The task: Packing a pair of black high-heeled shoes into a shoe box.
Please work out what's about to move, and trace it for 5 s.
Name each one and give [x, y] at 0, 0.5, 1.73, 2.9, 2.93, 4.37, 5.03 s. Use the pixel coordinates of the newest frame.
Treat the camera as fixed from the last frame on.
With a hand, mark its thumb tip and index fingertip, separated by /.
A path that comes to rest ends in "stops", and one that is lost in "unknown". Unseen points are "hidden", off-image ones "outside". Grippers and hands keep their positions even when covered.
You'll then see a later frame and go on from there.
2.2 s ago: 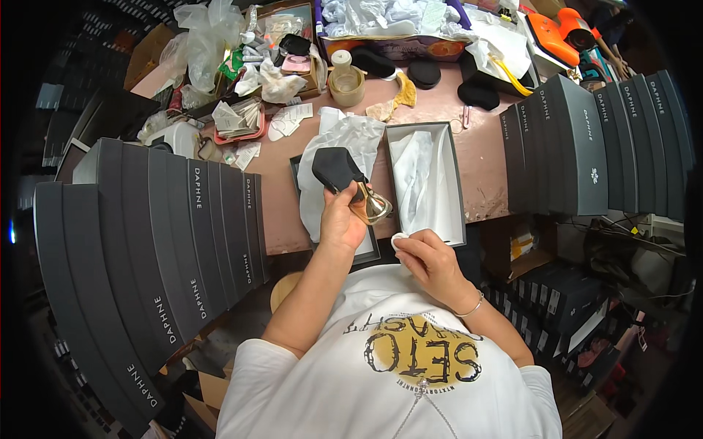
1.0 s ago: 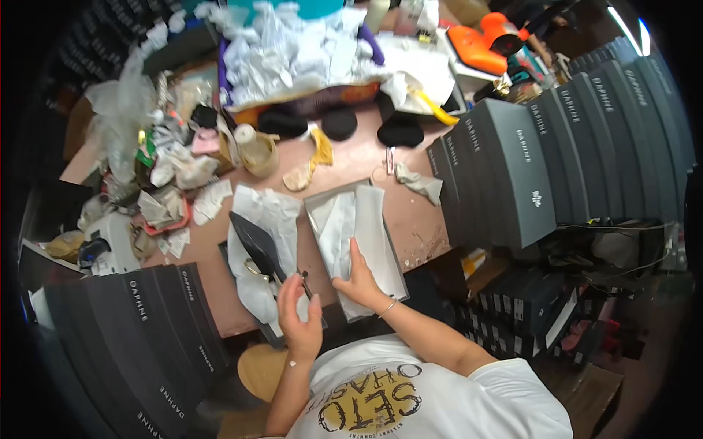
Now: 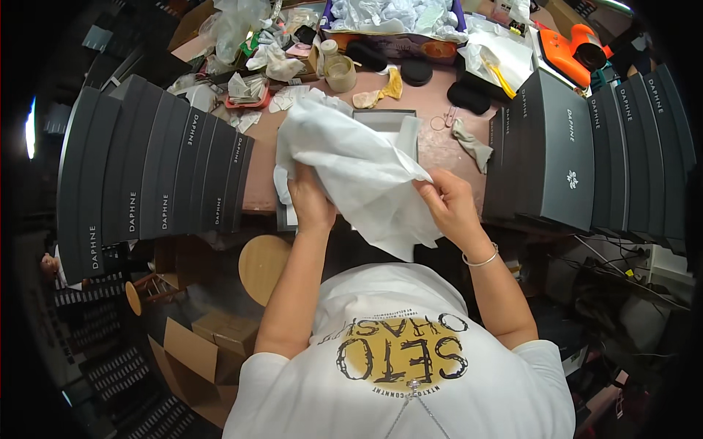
black high-heeled shoe: hidden hidden hidden [401, 169] [393, 174] [335, 155] [318, 178]
white shoe dust bag: [357, 176] [316, 139] [312, 198] [384, 130] stops
crumpled white paper stuffing wad: hidden hidden hidden [401, 176] [390, 182] [365, 118] [365, 118]
left hand: [296, 151]/[309, 136] [301, 108]/[320, 102] [271, 158]/[288, 146] [371, 138]/[371, 123] [370, 144]/[374, 136] [356, 187]/[333, 160] [305, 147]/[316, 145]
right hand: [419, 186]/[417, 182] [400, 210]/[396, 203] [369, 235]/[364, 210] [437, 173]/[442, 160] [424, 166]/[429, 154] [336, 167]/[335, 159] [305, 185]/[324, 191]

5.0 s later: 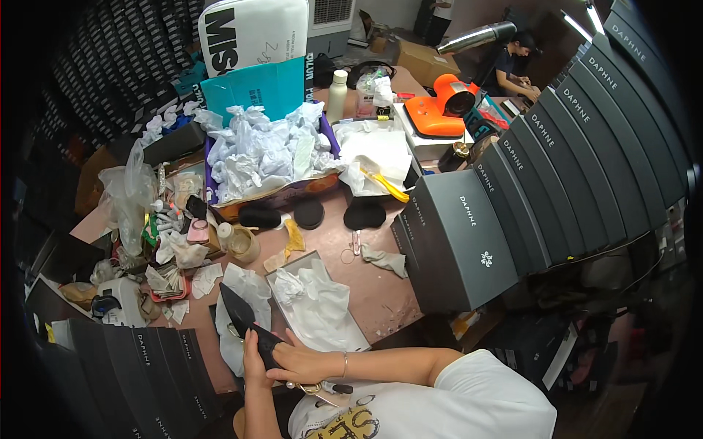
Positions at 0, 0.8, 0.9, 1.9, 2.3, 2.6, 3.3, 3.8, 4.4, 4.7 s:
black high-heeled shoe: [275, 357] [267, 355] [269, 352] [278, 348] [295, 345] [299, 349] [283, 347] [251, 358] [255, 350] [266, 350]
small off-white wiping cloth: [384, 260] [384, 260] [384, 260] [384, 260] [384, 260] [384, 260] [384, 260] [384, 260] [384, 260] [369, 252]
crumpled white paper stuffing wad: [289, 288] [289, 288] [289, 288] [292, 330] [297, 350] [304, 349] [275, 341] hidden hidden hidden
left hand: [249, 332]/[256, 324] [245, 356]/[264, 345] [251, 361]/[274, 348] [301, 365]/[275, 345] [316, 367]/[292, 345] [324, 370]/[294, 346] [290, 362]/[285, 347] [250, 362]/[270, 328] [259, 358]/[270, 331] [265, 355]/[273, 334]
right hand: [271, 374]/[285, 365] [260, 381]/[266, 360] [264, 379]/[273, 358] [303, 334]/[286, 322] [307, 351]/[297, 341] [311, 350]/[308, 343] [280, 343]/[258, 304] [318, 394]/[309, 380] [323, 368]/[317, 360] [373, 261]/[376, 255]

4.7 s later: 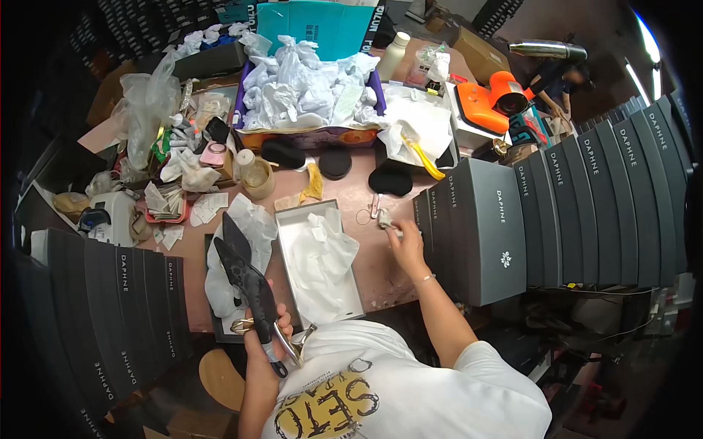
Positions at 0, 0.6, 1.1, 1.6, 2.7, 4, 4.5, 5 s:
black high-heeled shoe: [257, 299] [269, 282] [277, 306] [273, 307] [289, 326] [278, 340] [271, 337] [239, 310]
small off-white wiping cloth: [386, 221] [355, 261] [304, 337] [298, 345] [311, 352] [329, 224] [333, 228] [367, 211]
left hand: [254, 303]/[267, 282] [270, 291]/[282, 276] [283, 309]/[292, 288] [277, 318]/[287, 286] [227, 315]/[210, 284] [260, 317]/[291, 300] [273, 307]/[293, 322] [237, 277]/[253, 282]
right hand: [389, 230]/[393, 225] [352, 253]/[346, 248] [317, 348]/[308, 341] [311, 357]/[302, 354] [304, 330]/[305, 326] [313, 224]/[315, 216] [306, 283]/[303, 273] [369, 211]/[366, 197]

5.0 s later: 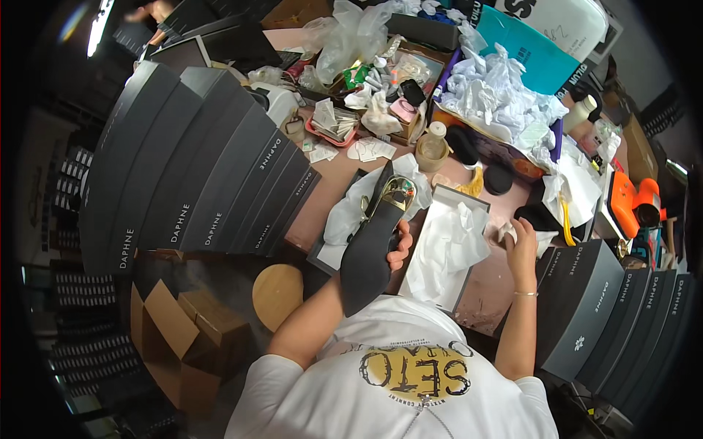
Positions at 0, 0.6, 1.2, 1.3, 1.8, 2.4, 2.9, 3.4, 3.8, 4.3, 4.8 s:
black high-heeled shoe: [373, 244] [395, 303] [519, 274] [521, 278] [501, 304] [461, 300] [471, 264] [390, 202] [480, 302] [510, 289] [526, 285]
small off-white wiping cloth: [509, 233] [527, 239] stops
white shoe dust bag: [450, 247] [450, 247] [454, 250] [449, 254] [501, 257] [515, 295] [492, 318] [420, 239] [513, 314] [534, 289] [540, 288]
left hand: [392, 216]/[403, 229] [413, 300]/[408, 289] [471, 216]/[465, 213] [458, 213]/[447, 214] [447, 230]/[459, 212] [447, 274]/[453, 266] [436, 365]/[450, 367] [361, 226]/[368, 214] [421, 326]/[435, 292] [435, 262]/[443, 241] [428, 264]/[432, 260]
right hand: [511, 233]/[515, 220] [416, 327]/[409, 251] [520, 294]/[505, 277] [526, 304]/[507, 279] [516, 347]/[504, 298] [477, 299]/[461, 286] [471, 258]/[466, 240] [377, 267]/[386, 239] [485, 318]/[485, 296] [501, 312]/[523, 285] [522, 311]/[537, 282]

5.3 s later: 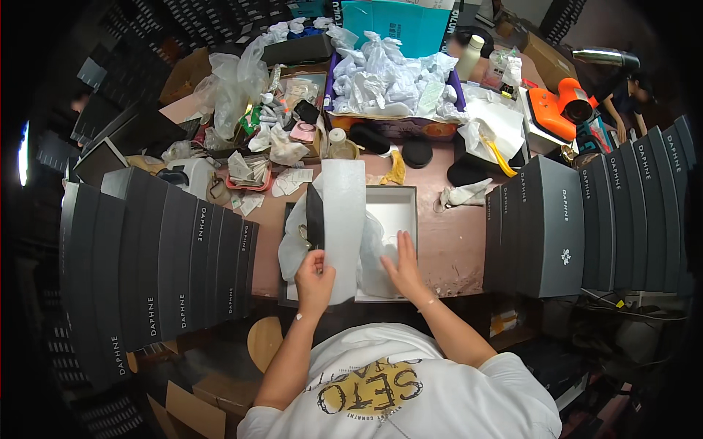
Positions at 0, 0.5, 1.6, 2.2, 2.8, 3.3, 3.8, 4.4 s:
black high-heeled shoe: [314, 217] [316, 224] [422, 280] [358, 291] [368, 269] [367, 232] [370, 218] [314, 298]
white shoe dust bag: [373, 255] [354, 246] stops
white shoe dust bag: [297, 236] [297, 236] [321, 226] [282, 268] [328, 262] [359, 258] [383, 258] [316, 305]
white foam divider sheet: [343, 225] [371, 242] stops
left hand: [328, 266]/[327, 254] [318, 261]/[306, 246] [331, 205]/[324, 203] [306, 291]/[305, 260] [359, 310]/[374, 285] [393, 322]/[408, 310] [360, 321]/[327, 278] [276, 335]/[267, 282]
right hand: [381, 259]/[400, 232] [385, 257]/[386, 238] [423, 318]/[417, 296] [368, 286]/[359, 302] [379, 259]/[365, 265] [371, 241]/[360, 235] [367, 253]/[357, 234] [388, 277]/[358, 277]

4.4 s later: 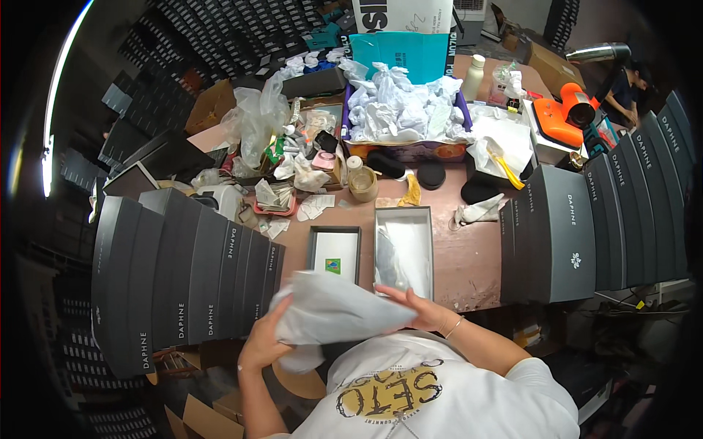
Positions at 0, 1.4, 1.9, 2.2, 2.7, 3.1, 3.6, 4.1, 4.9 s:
white shoe dust bag: [335, 311] [408, 250] hidden hidden hidden hidden hidden hidden hidden
grey shoe box with white interior: [404, 258] [404, 258] [404, 258] [402, 262] [535, 229] [594, 227] stops
grey DAPHNE shoe box lid: [333, 263] [333, 263] [393, 261] [403, 261] [538, 227] [600, 222] stops
grey shoe box with white interior: hidden [122, 277] [122, 277] [122, 277] [122, 277] [122, 277] [166, 274] [404, 269] [395, 270]
grey DAPHNE shoe box lid: hidden [109, 273] [109, 273] [109, 273] [109, 273] [109, 273] [167, 268] [409, 266] [317, 279]
left hand: [298, 344]/[291, 293] [394, 290]/[397, 276] [363, 293]/[368, 283] [379, 275]/[368, 265] [464, 308]/[473, 269] [182, 410]/[143, 387] [145, 355]/[124, 312] [384, 272]/[388, 277] [403, 284]/[403, 267]
right hand: [403, 289]/[377, 292] [409, 265]/[409, 240] [433, 274]/[440, 249] [420, 263]/[430, 258] [572, 259]/[572, 226] [385, 258]/[366, 223] [206, 299]/[210, 245] [436, 266]/[432, 271] [430, 253]/[427, 230]

